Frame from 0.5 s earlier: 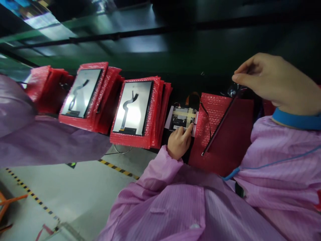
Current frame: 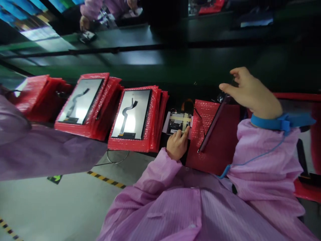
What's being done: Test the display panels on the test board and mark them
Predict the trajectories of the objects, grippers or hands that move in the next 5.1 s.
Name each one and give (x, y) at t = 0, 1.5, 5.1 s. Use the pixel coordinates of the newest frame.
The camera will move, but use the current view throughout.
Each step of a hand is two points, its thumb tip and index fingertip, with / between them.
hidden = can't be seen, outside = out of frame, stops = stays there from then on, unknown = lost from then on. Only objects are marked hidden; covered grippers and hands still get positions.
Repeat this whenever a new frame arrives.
display panel with black ribbon cable: (214, 124) (214, 133) (133, 116)
display panel with black ribbon cable: (306, 137) (306, 137) (314, 147)
red bubble-wrap sleeve: (303, 144) (303, 144) (316, 156)
orange flex test cable: (187, 103) (190, 117) (186, 100)
left hand: (186, 137)/(188, 127) (192, 120)/(192, 123) (254, 166)/(248, 152)
right hand: (221, 87)/(229, 77) (196, 126)/(196, 128) (282, 189)/(279, 183)

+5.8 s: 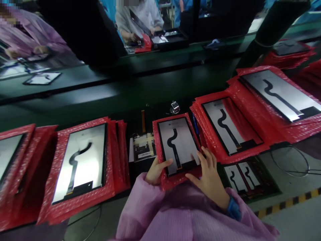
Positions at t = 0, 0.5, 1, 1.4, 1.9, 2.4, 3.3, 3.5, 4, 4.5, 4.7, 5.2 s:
red bubble-wrap sleeve: (178, 150) (180, 146) stops
orange flex test cable: (143, 121) (143, 121) (142, 119) (134, 118) (146, 123) (161, 136) (163, 138) (161, 137) (155, 137) (150, 136) stops
left hand: (176, 159)/(173, 151) (161, 150)/(161, 143) (144, 128)/(139, 117) (138, 117)/(139, 116) (145, 121)/(149, 124) (158, 135)/(159, 141) (160, 138)/(160, 143) (162, 138)/(161, 142) (163, 138)/(161, 141) (153, 153)/(155, 146) (154, 153)/(156, 145) (158, 157)/(160, 150)
right hand: (189, 172)/(196, 152) (187, 165)/(191, 147) (173, 148)/(172, 128) (172, 148)/(169, 132) (165, 134)/(164, 138) (165, 139)/(168, 142) (165, 140)/(167, 143) (164, 140)/(167, 143) (163, 142)/(164, 143) (163, 140)/(163, 139) (163, 140)/(163, 139) (183, 149)/(186, 142)

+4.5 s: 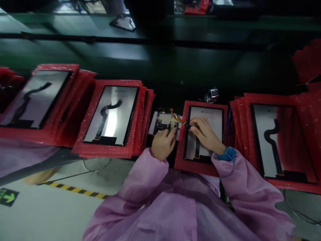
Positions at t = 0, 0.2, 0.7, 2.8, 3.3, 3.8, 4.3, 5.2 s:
display panel with black ribbon cable: (204, 134) (204, 134) (204, 135) (179, 128) (177, 127) (193, 128) (199, 132) (213, 139)
left hand: (173, 135)/(176, 129) (174, 136)/(177, 128) (178, 142)/(182, 136) (173, 155)/(160, 140) (166, 150)/(159, 133) (193, 135)/(197, 114) (172, 135)/(175, 129) (181, 144)/(184, 135)
right hand: (191, 127)/(189, 126) (192, 128)/(190, 126) (209, 146)/(212, 139) (171, 150)/(192, 108) (187, 144)/(186, 131) (210, 98)/(214, 83) (207, 96)/(207, 87) (234, 109)/(233, 97)

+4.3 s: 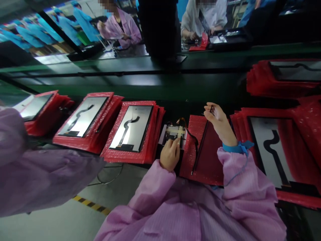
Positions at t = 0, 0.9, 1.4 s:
display panel with black ribbon cable: (202, 142) (215, 149) (205, 147)
left hand: (179, 144)/(181, 139) (187, 154)/(189, 145) (184, 152)/(189, 144)
right hand: (204, 111)/(206, 104) (229, 121)/(228, 111) (222, 130)/(220, 126)

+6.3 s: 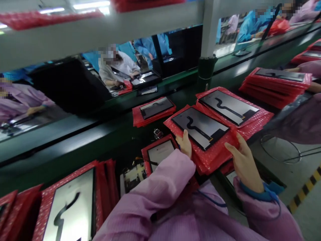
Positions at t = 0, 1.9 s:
display panel with black ribbon cable: (163, 157) (139, 182)
stack of panels in red sleeves: (202, 134) (181, 137)
left hand: (186, 129)/(182, 128) (135, 185)/(137, 179)
right hand: (225, 142)/(230, 131) (137, 214)/(134, 198)

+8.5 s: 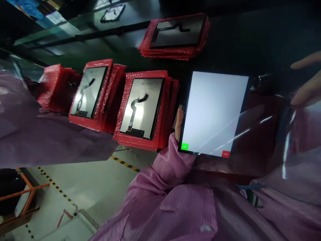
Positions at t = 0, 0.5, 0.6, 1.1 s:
display panel with black ribbon cable: (214, 114) (215, 113) (216, 113) (233, 135)
clear protective film: hidden (233, 116) (223, 109) hidden
left hand: (197, 126)/(180, 113) (205, 141)/(186, 115) (206, 138)/(186, 114) (257, 127)/(261, 105)

